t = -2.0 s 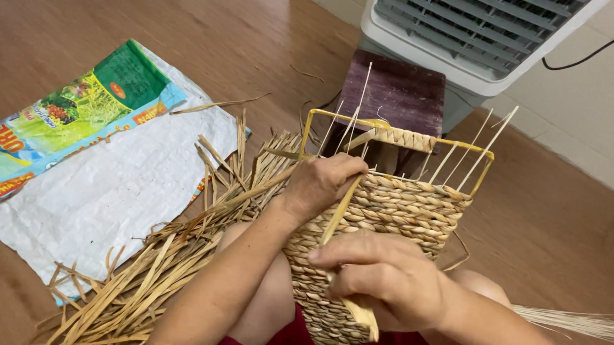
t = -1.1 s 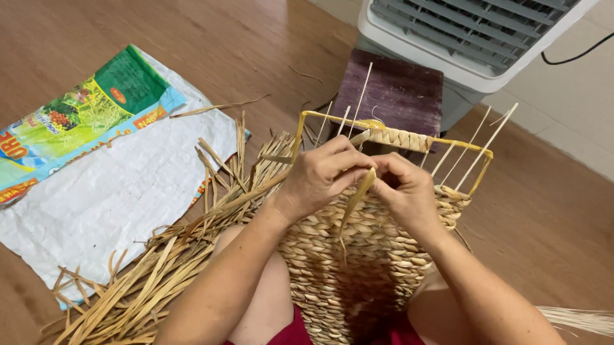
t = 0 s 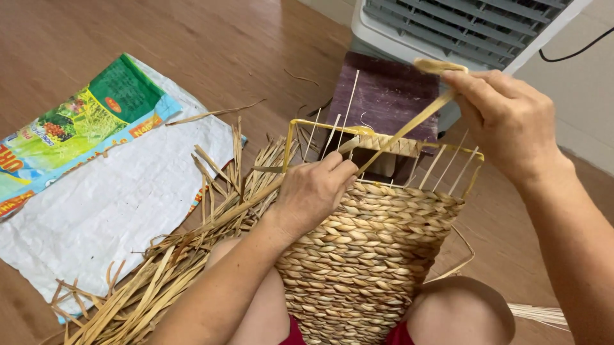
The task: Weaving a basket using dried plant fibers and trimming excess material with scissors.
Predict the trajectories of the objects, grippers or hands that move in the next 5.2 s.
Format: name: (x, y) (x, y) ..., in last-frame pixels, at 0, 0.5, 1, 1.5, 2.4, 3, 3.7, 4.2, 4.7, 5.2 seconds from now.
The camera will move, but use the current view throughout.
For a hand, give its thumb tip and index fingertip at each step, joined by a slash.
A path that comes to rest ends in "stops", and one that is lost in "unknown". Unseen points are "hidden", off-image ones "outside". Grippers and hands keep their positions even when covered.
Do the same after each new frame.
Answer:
partly woven basket on yellow wire frame: (361, 236) (361, 233) (362, 233) (366, 229) (369, 227) (369, 232) (368, 233) (369, 231) (365, 228) (363, 230)
flat dried fiber weaving strand: (432, 108) (436, 190) (390, 171) (404, 154) (385, 125) (387, 126) (371, 126) (355, 155) (357, 162) (398, 239)
left hand: (355, 176)/(348, 175) (355, 179)/(351, 176) (352, 179)/(347, 174) (351, 178)/(346, 176) (346, 191)/(349, 180) (344, 196)/(352, 182) (352, 192)/(350, 180) (358, 186)/(355, 181) (351, 186)/(355, 172) (348, 183)/(352, 170)
right hand: (456, 86)/(448, 80) (421, 174)/(418, 166) (397, 151)/(389, 141) (422, 129)/(399, 105) (365, 161)/(357, 165) (359, 178)/(348, 170) (355, 184)/(341, 174) (369, 165)/(356, 165) (400, 215)/(405, 191) (436, 298)/(447, 287)

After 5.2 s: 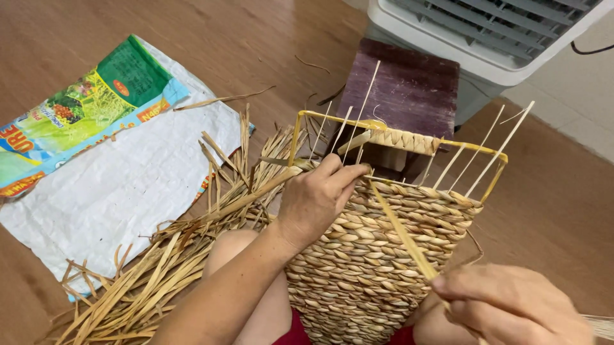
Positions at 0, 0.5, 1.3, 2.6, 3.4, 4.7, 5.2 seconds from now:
flat dried fiber weaving strand: (408, 241) (495, 194) (423, 146) (402, 143) (394, 119) (383, 119) (379, 156)
left hand: (357, 181)/(362, 168) (372, 189)/(370, 176) (358, 175)/(354, 186) (359, 176)/(354, 172) (360, 193)/(367, 181) (376, 181)/(374, 180) (369, 182)/(367, 168)
right hand: (446, 306)/(458, 295) outside/(595, 197) (405, 144)/(389, 134) (416, 136)/(405, 118) (380, 168)/(370, 159) (372, 176)/(368, 180) (420, 131)/(409, 126)

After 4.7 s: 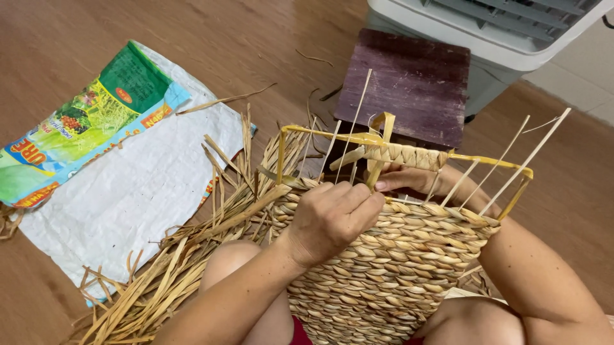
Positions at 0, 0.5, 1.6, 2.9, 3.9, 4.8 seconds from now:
flat dried fiber weaving strand: (384, 125) (378, 172) (372, 192) (362, 228) (399, 85) (388, 168)
left hand: (376, 197)/(374, 197) (367, 201)/(364, 187) (357, 184)/(355, 177) (362, 189)/(363, 180) (372, 185)/(361, 182) (360, 188)/(354, 181)
right hand: (375, 185)/(372, 188) (426, 133)/(414, 128) (397, 239)/(400, 229) (375, 219)/(371, 204) (539, 35)/(523, 47) (371, 148)/(363, 149)

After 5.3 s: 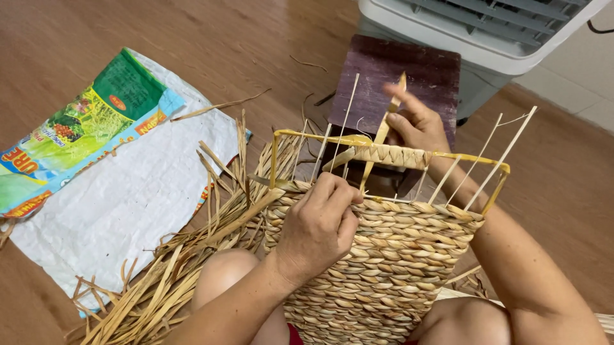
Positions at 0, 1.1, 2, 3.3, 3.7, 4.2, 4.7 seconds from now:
flat dried fiber weaving strand: (383, 132) (378, 150) (379, 144) (375, 173) (371, 177) (427, 269) (443, 131)
left hand: (344, 204)/(353, 199) (355, 216)/(364, 206) (366, 193)/(363, 190) (364, 192)/(360, 179) (360, 191)/(361, 174) (337, 192)/(363, 183) (376, 189)/(373, 182)
right hand: (389, 121)/(397, 90) (371, 193)/(362, 184) (369, 191)/(360, 189) (403, 218)/(405, 195) (366, 215)/(374, 209) outside (593, 82)/(567, 75)

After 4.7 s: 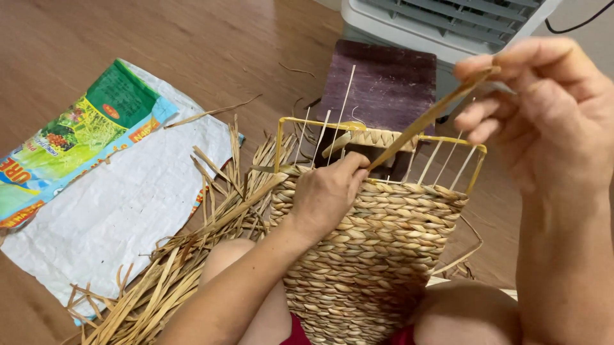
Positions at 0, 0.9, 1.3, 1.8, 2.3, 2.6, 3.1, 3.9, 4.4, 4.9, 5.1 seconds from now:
flat dried fiber weaving strand: (427, 118) (401, 151) (401, 154) (390, 132) (389, 129) (387, 128) (376, 159) (373, 167) (366, 163) (372, 204) (408, 226)
left hand: (370, 175)/(367, 169) (359, 169)/(361, 161) (360, 168)/(362, 166) (364, 170)/(360, 163) (355, 184)/(361, 175) (351, 188)/(358, 178) (351, 192)/(355, 194) (367, 187)/(359, 185) (358, 185)/(365, 173) (356, 181)/(369, 176) (348, 178)/(367, 175)
right hand: (541, 68)/(521, 64) (370, 139)/(360, 143) (374, 148)/(360, 143) (399, 110)/(418, 75) (391, 128)/(381, 141) (398, 140)/(368, 142) (372, 169)/(356, 163) (363, 187)/(357, 182) (522, 108)/(521, 110) (386, 229)/(390, 219) (450, 265)/(447, 256)

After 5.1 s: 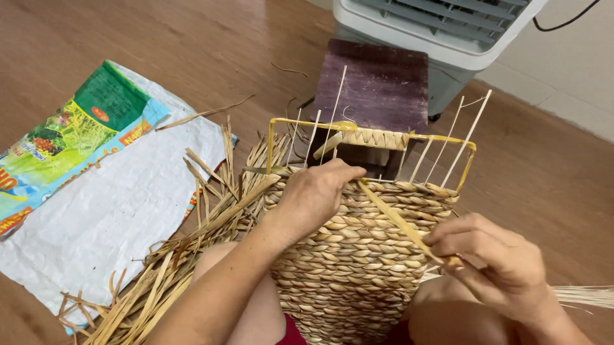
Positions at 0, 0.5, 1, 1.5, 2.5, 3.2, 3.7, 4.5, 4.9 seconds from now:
partly woven basket on yellow wire frame: (351, 232) (360, 230) (354, 227) (353, 224) (353, 225) (353, 224) (359, 224) stops
flat dried fiber weaving strand: (401, 224) (463, 156) (415, 141) (418, 156) (396, 131) (377, 154) (386, 163) stops
left hand: (341, 178)/(360, 174) (341, 186)/(373, 173) (354, 180)/(368, 171) (355, 176)/(367, 170) (368, 165)/(364, 183) (367, 170)/(365, 176) (373, 182)/(370, 183) (375, 185)/(363, 173) (378, 186)/(365, 169)
right hand: (444, 262)/(441, 254) (530, 138)/(538, 145) (425, 102)/(416, 106) (394, 174)/(366, 158) (414, 114)/(413, 125) (386, 147)/(381, 144) (405, 142)/(390, 143) (392, 151)/(374, 148) (413, 152)/(376, 150)

